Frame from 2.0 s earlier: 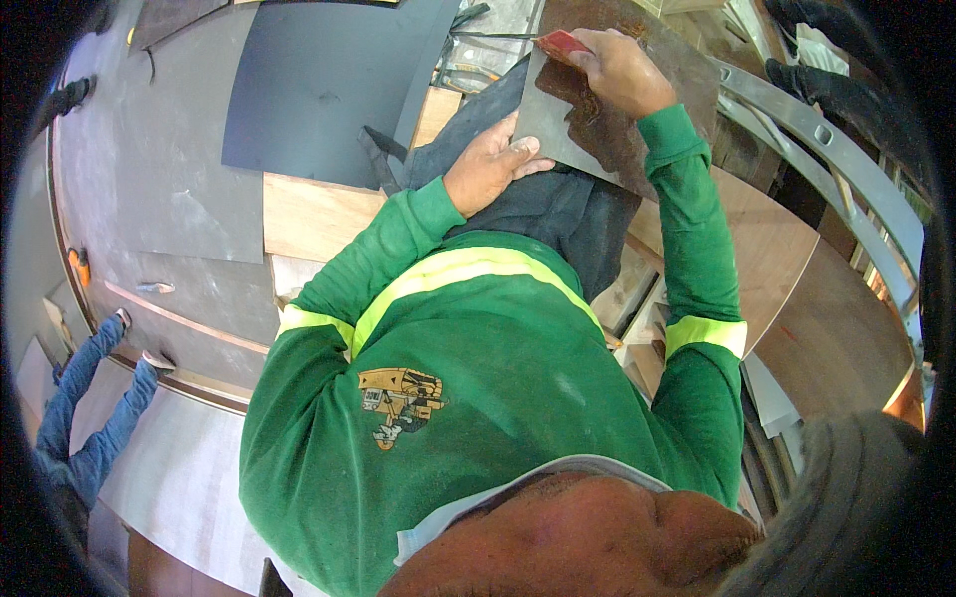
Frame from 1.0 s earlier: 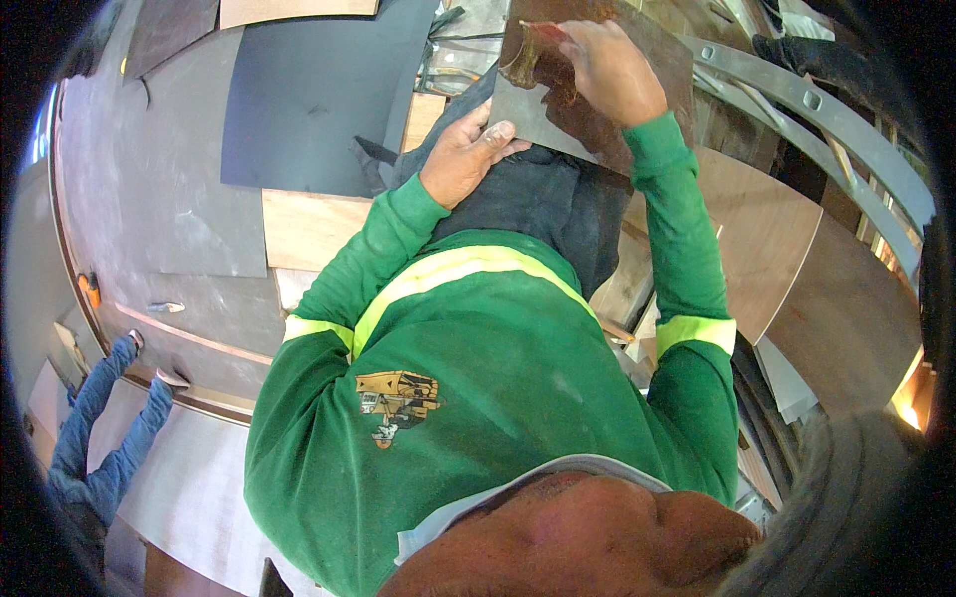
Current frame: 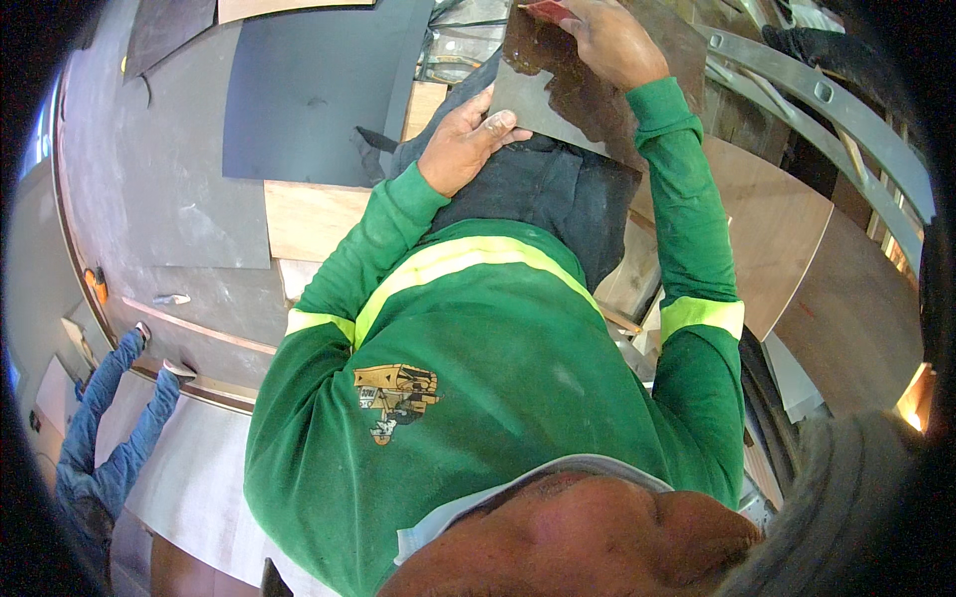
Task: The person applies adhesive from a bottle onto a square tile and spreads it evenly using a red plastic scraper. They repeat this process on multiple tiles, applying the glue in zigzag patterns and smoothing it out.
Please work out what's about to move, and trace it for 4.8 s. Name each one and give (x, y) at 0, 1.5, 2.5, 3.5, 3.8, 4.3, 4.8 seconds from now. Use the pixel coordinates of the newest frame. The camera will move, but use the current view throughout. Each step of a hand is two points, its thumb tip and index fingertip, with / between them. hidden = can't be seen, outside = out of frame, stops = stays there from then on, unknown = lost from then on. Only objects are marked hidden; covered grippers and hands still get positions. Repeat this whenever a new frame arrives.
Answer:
red plastic scraper: (547, 12) (529, 106) (560, 128) (617, 89) (597, 78) (641, 137) (599, 51)
left hand: (509, 114)/(519, 81) (483, 88)/(516, 87) (499, 96)/(514, 100) (507, 102)/(518, 111) (505, 101)/(515, 109) (511, 106)/(512, 119) (513, 107)/(519, 117)
right hand: (570, 21)/(557, 12) (576, 127)/(551, 104) (615, 146)/(590, 126) (655, 98)/(636, 76) (618, 84)/(602, 69) (672, 137)/(655, 115) (619, 59)/(602, 45)

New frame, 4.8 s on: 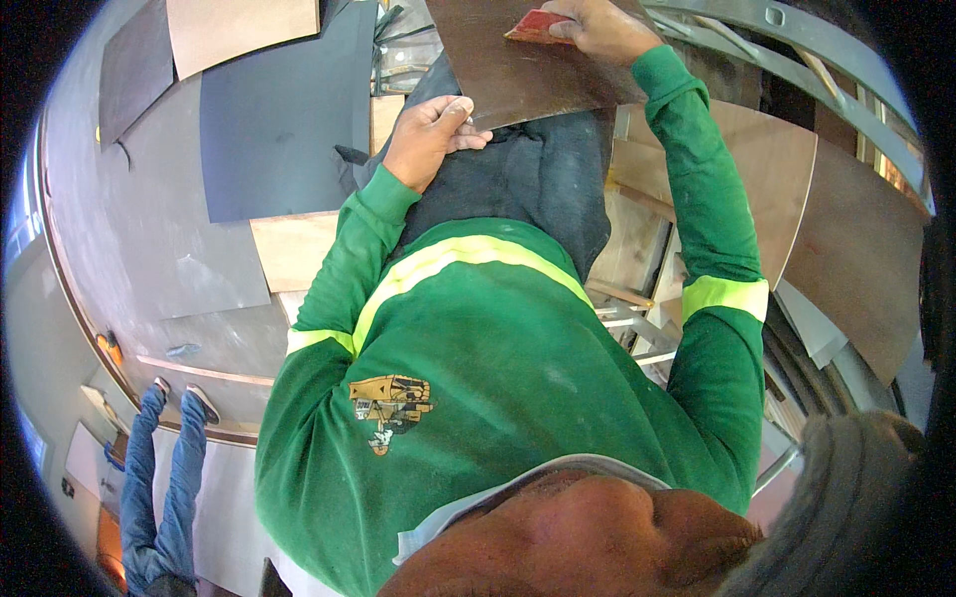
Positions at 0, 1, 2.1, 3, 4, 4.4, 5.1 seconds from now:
red plastic scraper: (538, 27) outside (543, 112) (576, 16) outside (261, 79) (270, 159)
brown square tile: (530, 57) (527, 44) (546, 48) (527, 84) (530, 85) (534, 77) (534, 77)
gray square tile with dark face: (281, 127) (281, 127) (281, 127) (281, 127) (127, 268) (236, 169) (263, 145)
left hand: (466, 101)/(476, 110) (464, 114)/(473, 127) (464, 116)/(470, 128) (365, 169)/(378, 153) (96, 360)/(81, 360) (353, 187)/(320, 151) (241, 196)/(224, 187)
right hand: (559, 30)/(540, 21) outside (563, 111)/(545, 94) (591, 8)/outside outside (290, 79)/(267, 75) (303, 148)/(293, 140)

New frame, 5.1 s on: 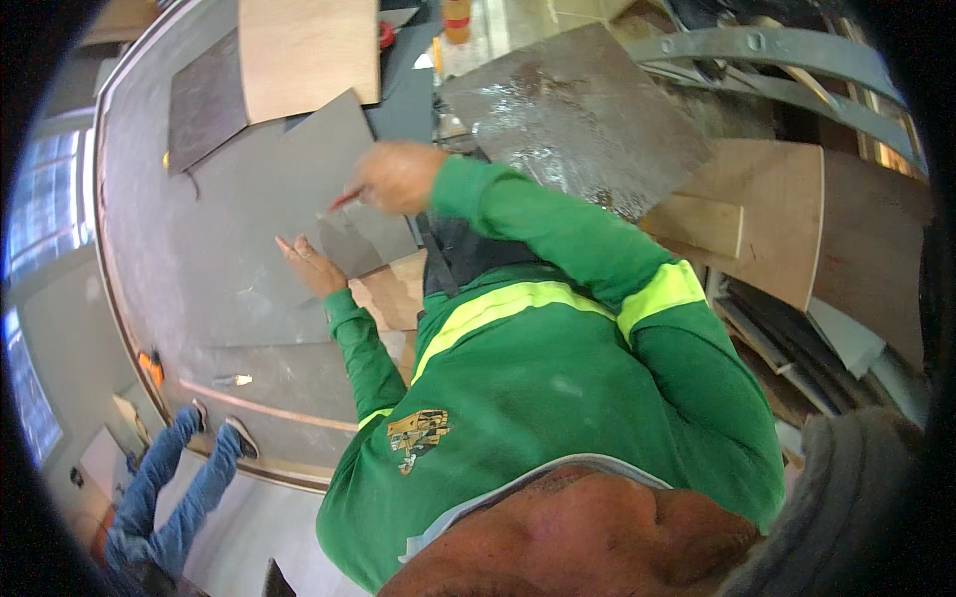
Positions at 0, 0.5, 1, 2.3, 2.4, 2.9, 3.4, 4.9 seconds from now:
red plastic scraper: (347, 199) (579, 62) (554, 88) (349, 195) (351, 198) (333, 158) (548, 56) (615, 89)
brown square tile: (571, 127) (568, 147) (577, 145) (565, 122) (570, 125) (585, 116) (574, 139) (578, 138)
left hand: (308, 236)/(291, 226) (431, 105)/(462, 98) (448, 100)/(471, 88) (463, 99)/(485, 97) (460, 99)/(485, 94) (461, 97)/(483, 99) (452, 101)/(476, 91) (435, 68)/(457, 64)
right hand: (377, 192)/(367, 184) (596, 67)/(582, 52) (575, 91)/(555, 77) (370, 190)/(368, 186) (370, 190)/(367, 187) (360, 149)/(354, 143) (564, 60)/(552, 46) (637, 99)/(617, 83)

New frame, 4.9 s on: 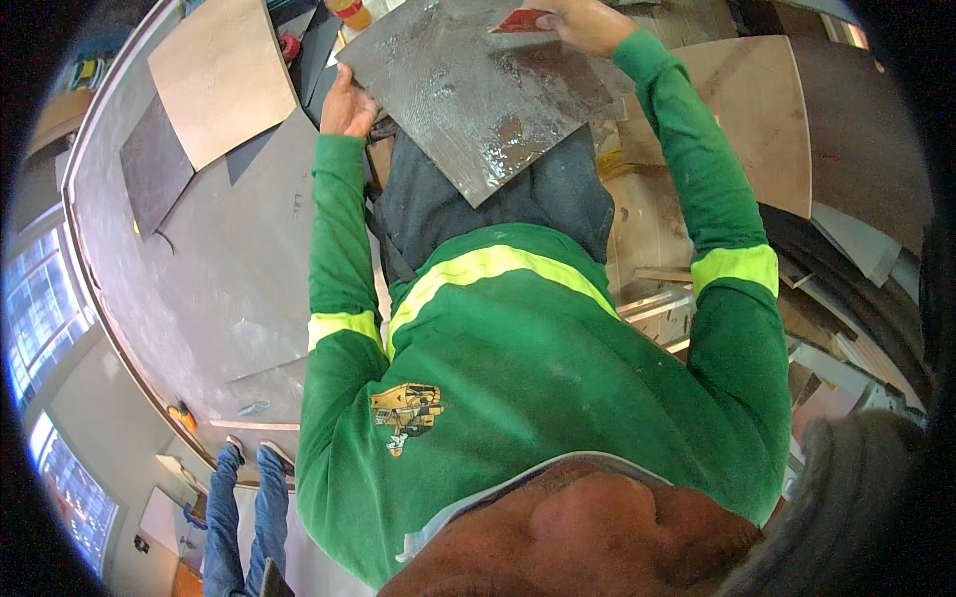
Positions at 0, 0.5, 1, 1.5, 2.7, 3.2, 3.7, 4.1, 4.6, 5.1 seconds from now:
red plastic scraper: (521, 22) (511, 58) (520, 156) (480, 71) (448, 158) (529, 18) (478, 41) (464, 59) (444, 90) (362, 165)
brown square tile: (481, 87) (484, 96) (492, 94) (490, 64) (487, 68) (479, 51) (479, 53) (475, 53) (474, 51) (478, 38)
left hand: (343, 62)/(365, 49) (351, 54)/(372, 41) (354, 50)/(381, 35) (326, 31)/(358, 6) (328, 166)/(417, 120) (323, 136)/(382, 123) (387, 106)/(416, 93) (358, 108)/(419, 91) (333, 124)/(422, 89) (306, 143)/(395, 104)
right hand: (549, 26)/(523, 16) (534, 53)/(513, 50) (562, 150)/(524, 151) (498, 65)/(479, 56) (459, 154)/(444, 141) (541, 6)/outside (475, 33)/(470, 28) (465, 53)/(457, 47) (445, 84)/(437, 76) (363, 151)/(354, 151)

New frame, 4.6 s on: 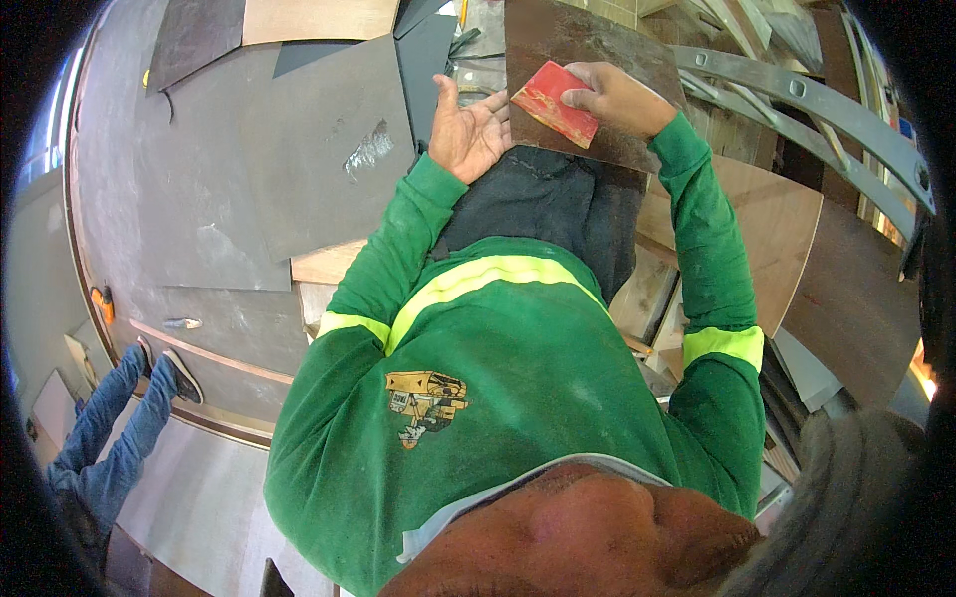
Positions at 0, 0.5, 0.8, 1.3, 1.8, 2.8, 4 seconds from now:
red plastic scraper: (556, 103) (482, 136) (302, 101) (360, 140) (726, 105) (679, 76) (748, 98)
brown square tile: (590, 82) (601, 74) (601, 74) (601, 74) (598, 83) (448, 35) (168, 193)
gray square tile with dark face: (336, 149) (336, 149) (330, 155) (330, 160) (286, 158) stops
left hand: (433, 73)/(530, 89) (396, 77)/(493, 87) (292, 160)/(275, 158) (295, 178)/(283, 159) (441, 15)/(465, 32) (268, 52)/(298, 27) (169, 279)/(178, 259)
right hand: (564, 100)/(553, 86) (499, 126)/(476, 117) (327, 107)/(331, 104) (369, 182)/(371, 176) (741, 110)/(729, 97) (701, 92)/(693, 71) (764, 111)/(752, 88)

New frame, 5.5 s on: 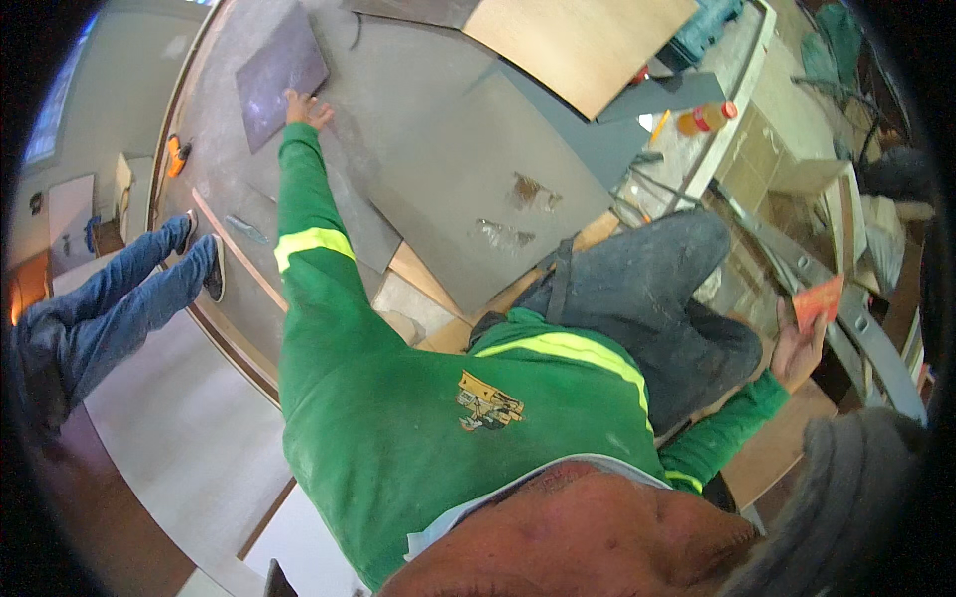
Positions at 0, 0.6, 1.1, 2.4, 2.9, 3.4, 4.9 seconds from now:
red plastic scraper: (817, 303) (684, 180) (768, 263) stops
gray square tile with dark face: (485, 194) (489, 189) (540, 206) stops
glue bottle with red cap: (705, 118) (705, 118) (705, 118) (495, 125) (499, 100) (499, 95) (571, 160)
left hand: (289, 87)/(308, 94) (397, 163)/(390, 153) (648, 130)/(623, 58) (488, 142)/(478, 111) (481, 124)/(488, 78) (494, 110)/(472, 75) (565, 176)/(562, 136)
right hand: (825, 323)/(825, 302) (703, 195)/(689, 179) (780, 283)/(776, 258) (770, 276)/(768, 258) stops

